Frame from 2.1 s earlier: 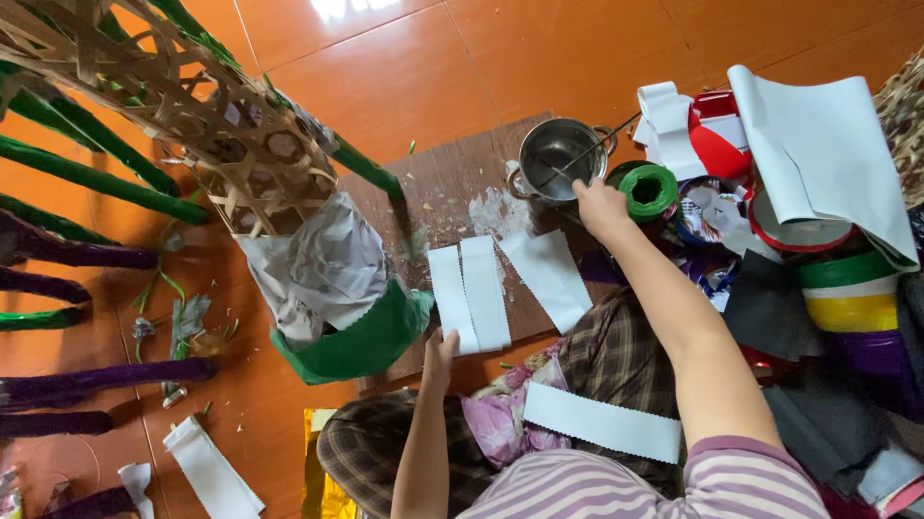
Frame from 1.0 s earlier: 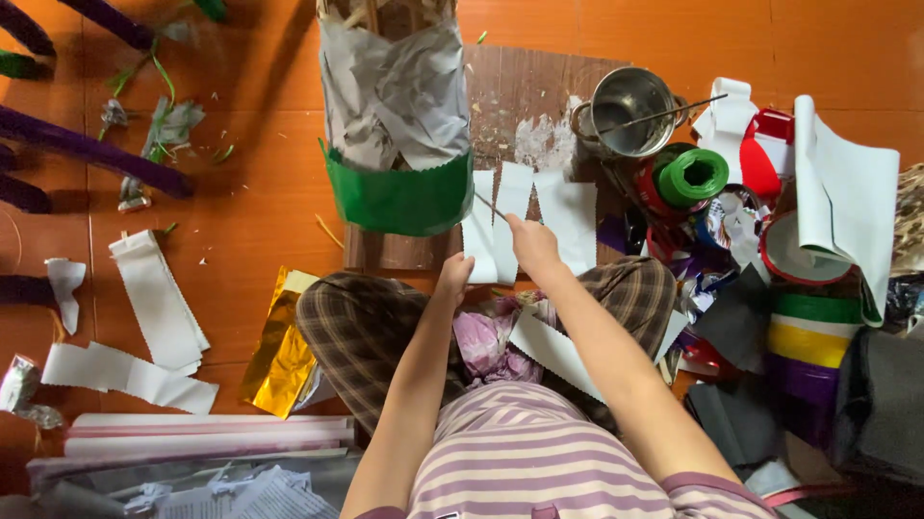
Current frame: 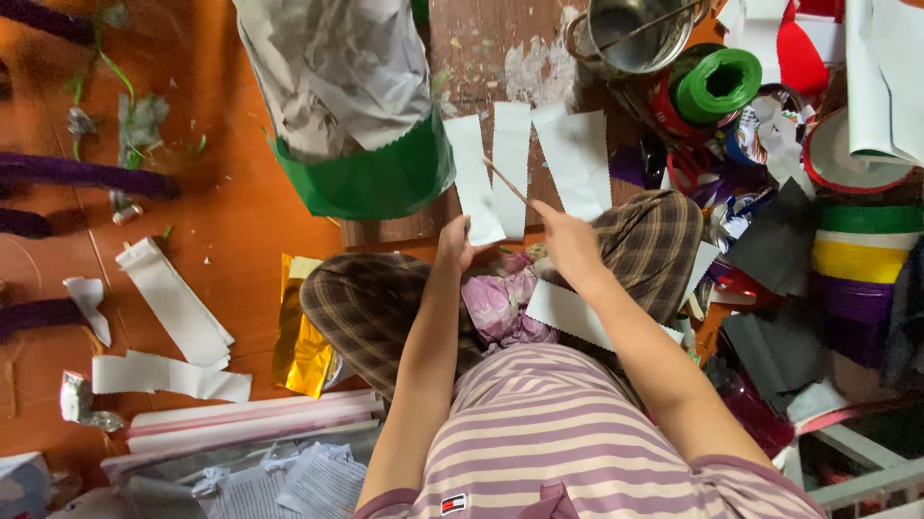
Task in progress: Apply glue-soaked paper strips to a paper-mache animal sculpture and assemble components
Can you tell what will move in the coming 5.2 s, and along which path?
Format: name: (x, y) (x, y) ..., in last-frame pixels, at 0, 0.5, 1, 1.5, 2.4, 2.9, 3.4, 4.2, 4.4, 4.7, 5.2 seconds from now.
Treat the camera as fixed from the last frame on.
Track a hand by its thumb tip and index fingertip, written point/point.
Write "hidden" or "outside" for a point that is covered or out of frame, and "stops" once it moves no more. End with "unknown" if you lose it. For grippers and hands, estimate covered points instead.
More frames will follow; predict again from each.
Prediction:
thin glue stick applicator: (510, 185) (477, 153) (497, 159) (584, 92) (639, 81) stops
green paper strip with white back: (472, 179) (470, 186) (474, 190) (469, 199) (470, 186) (454, 260) (371, 263) (337, 181) (343, 180) (344, 182) (335, 178)
left hand: (474, 216)/(468, 216) (470, 220)/(461, 222) (472, 222)/(462, 225) (473, 231)/(465, 226) (467, 232)/(463, 211) (416, 296)/(417, 274) (272, 290)/(285, 298) (214, 154)/(247, 190) (233, 146)/(258, 180) (246, 150)/(269, 180) (245, 152)/(263, 158)
right hand: (551, 230)/(534, 204) (511, 187)/(495, 171) (528, 194)/(506, 174) (587, 138)/(581, 102) (487, 225)/(482, 220) (483, 218)/(478, 215) (475, 171)/(463, 174) (423, 131)/(422, 160) (418, 135)/(408, 153) (407, 138)/(408, 159) (408, 137)/(412, 77)

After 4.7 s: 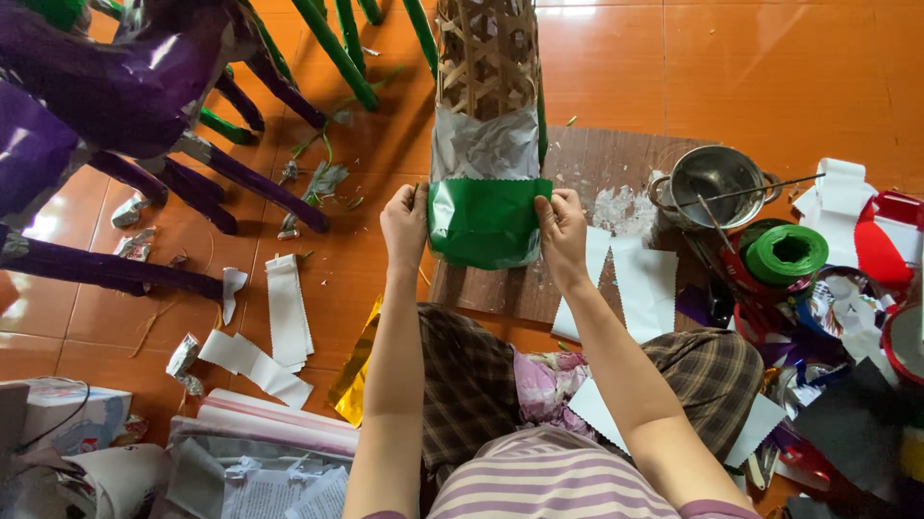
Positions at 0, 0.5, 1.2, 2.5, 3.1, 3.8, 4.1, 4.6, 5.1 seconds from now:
thin glue stick applicator: (718, 228) (718, 228) (718, 228) (730, 228) (717, 251) (578, 278) (579, 351) (595, 364) (572, 268)
green paper strip with white back: (589, 274) (589, 274) (589, 274) (585, 288) (559, 286) (561, 295) (561, 290) (561, 294) (553, 296)
left hand: (422, 183)/(425, 207) (420, 185)/(426, 195) (421, 213)/(426, 183) (563, 329)/(554, 322) (550, 313)/(544, 305) (552, 321)/(546, 321) (552, 323)/(546, 322) (550, 323)/(549, 328) (547, 326)/(539, 327)
right hand: (535, 196)/(528, 214) (531, 202)/(545, 170) (520, 207)/(535, 166) (726, 255)/(727, 234) (730, 288)/(726, 281) (603, 320)/(591, 301) (613, 397)/(601, 381) (631, 399)/(616, 376) (584, 291)/(584, 295)

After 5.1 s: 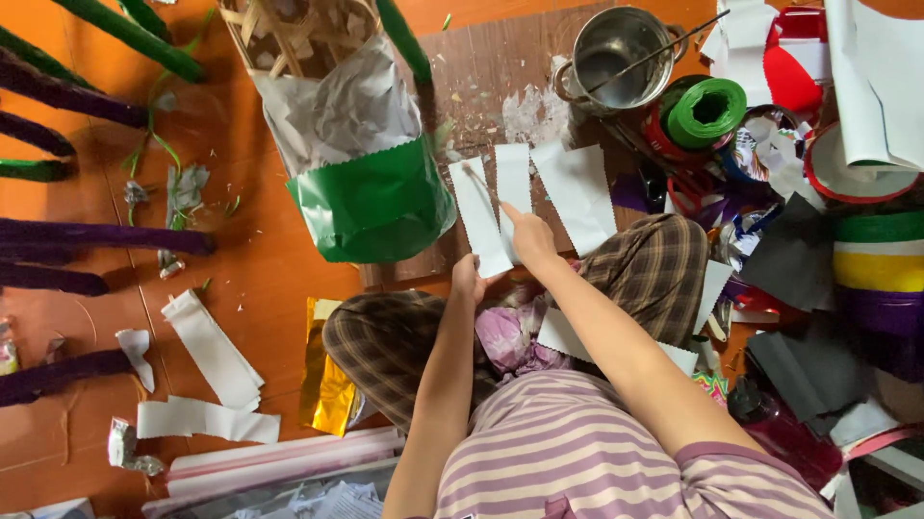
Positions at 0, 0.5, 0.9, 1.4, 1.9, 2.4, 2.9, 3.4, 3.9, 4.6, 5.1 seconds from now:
thin glue stick applicator: (485, 189) (490, 199) (638, 56) (610, 82) stops
green paper strip with white back: (479, 216) (473, 221) (470, 216) (470, 208) (469, 201) (470, 188) (469, 212) (467, 207) (468, 201) (468, 192) (468, 176)
left hand: (483, 253)/(476, 253) (476, 256)/(470, 258) (473, 255)/(476, 254) (476, 264)/(462, 241) (472, 263)/(476, 242) (473, 250)/(476, 238) (468, 260)/(470, 246) (468, 257)/(468, 243) (471, 253)/(471, 240) (469, 245)/(469, 230) (459, 226)/(463, 205)
right hand: (505, 208)/(508, 210) (534, 219)/(510, 208) (661, 86)/(654, 66) (520, 161)/(521, 153) (625, 29)/(628, 17) (559, 127)/(555, 121) (517, 121)/(513, 109) (514, 100)/(513, 95) (523, 97)/(517, 99) (521, 74)/(513, 61) (516, 188)/(492, 150)

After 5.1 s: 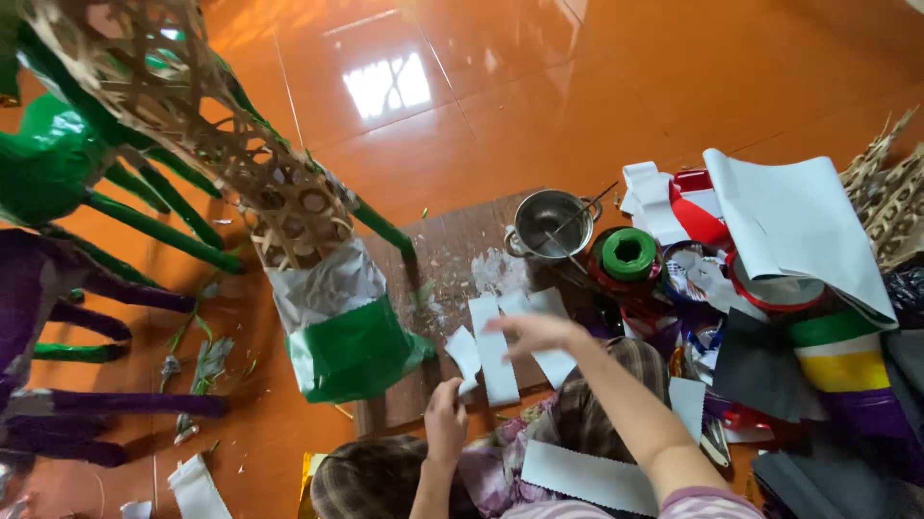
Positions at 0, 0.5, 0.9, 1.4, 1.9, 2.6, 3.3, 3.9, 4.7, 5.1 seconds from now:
green paper strip with white back: (463, 355) (420, 392) (362, 371) (341, 331) (357, 326) (345, 324) (342, 320) (340, 346) (336, 340) (353, 309)
left hand: (459, 401)/(461, 381) (354, 450)/(348, 439) (273, 432)/(279, 427) (249, 348)/(276, 365) (284, 336)/(304, 355) (290, 333)/(302, 347) (279, 360)/(272, 342) (293, 380)/(298, 351) (294, 366)/(305, 345) (414, 417)/(401, 410)
right hand: (507, 362)/(483, 330) (486, 352)/(481, 346) (439, 309)/(444, 311) (401, 294)/(404, 321) (402, 304)/(410, 325) (393, 310)/(384, 299) (406, 309)/(407, 285) (385, 339)/(375, 304) (384, 341)/(373, 302) (496, 410)/(489, 371)

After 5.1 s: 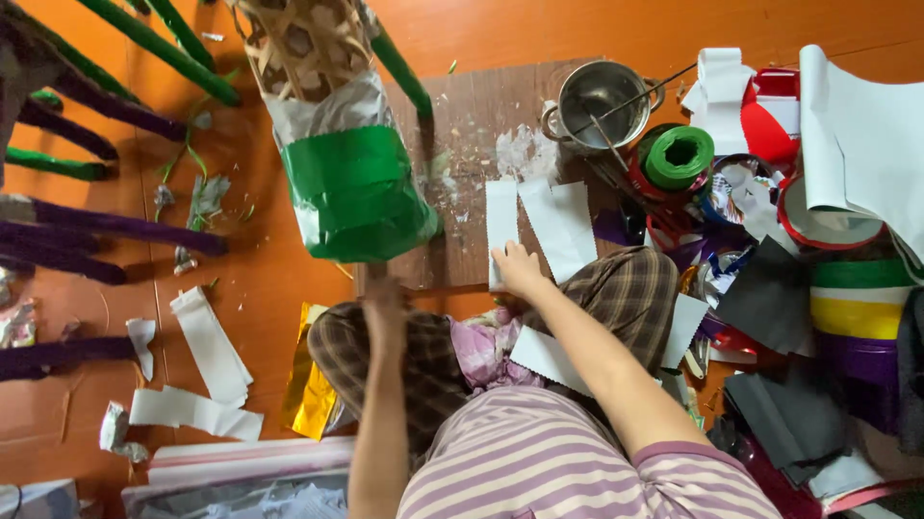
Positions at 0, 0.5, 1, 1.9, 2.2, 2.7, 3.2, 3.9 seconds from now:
thin glue stick applicator: (611, 146) (611, 146) (607, 104) (550, 214) (526, 220) (507, 281) (518, 317) (479, 224)
green paper strip with white back: (502, 231) (489, 208) (493, 225) (489, 233) (488, 245) (493, 247) (494, 246) (483, 250)
left hand: (415, 286)/(402, 277) (484, 250)/(492, 253) (479, 260)/(487, 260) (487, 265)/(480, 260) (491, 279)/(486, 275) (491, 279)/(493, 275) (488, 278)/(494, 276) (485, 278)/(486, 280)
right hand: (493, 293)/(493, 255) (488, 268)/(486, 255) (616, 134)/(619, 111) (575, 244)/(564, 245) (561, 245)/(548, 236) (548, 311)/(532, 293) (561, 351)/(543, 338) (506, 258)/(491, 241)

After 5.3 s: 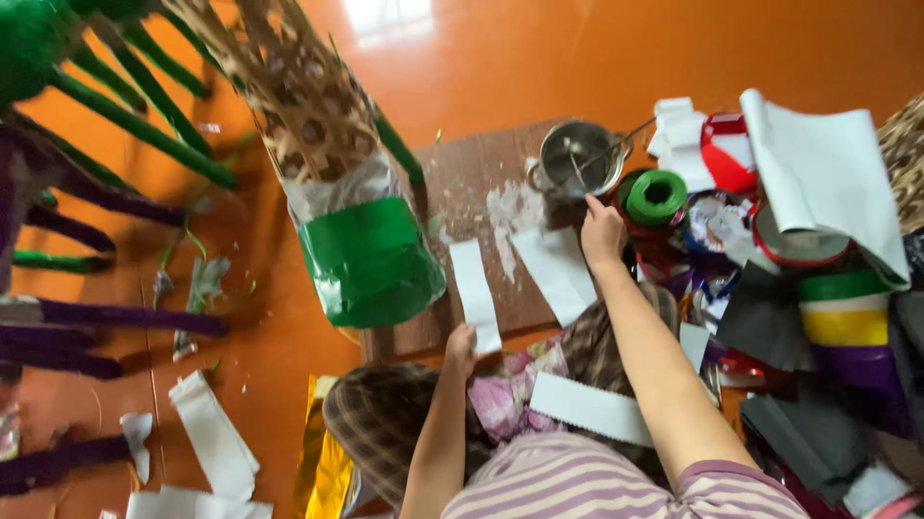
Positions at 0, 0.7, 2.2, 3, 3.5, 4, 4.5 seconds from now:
green paper strip with white back: (474, 296) (478, 283) (348, 191) (353, 197) (347, 191) (342, 176) (342, 176)
left hand: (473, 317)/(472, 314) (463, 302)/(475, 308) (240, 202)/(271, 226) (288, 207)/(288, 195) (289, 211)/(292, 182) (248, 229)/(299, 208) (412, 310)/(424, 313)
right hand: (591, 210)/(585, 195) (492, 319)/(494, 320) (400, 159)/(395, 167) (391, 170)/(386, 183) (391, 173)/(384, 144) (428, 192)/(412, 174) (549, 296)/(556, 275)

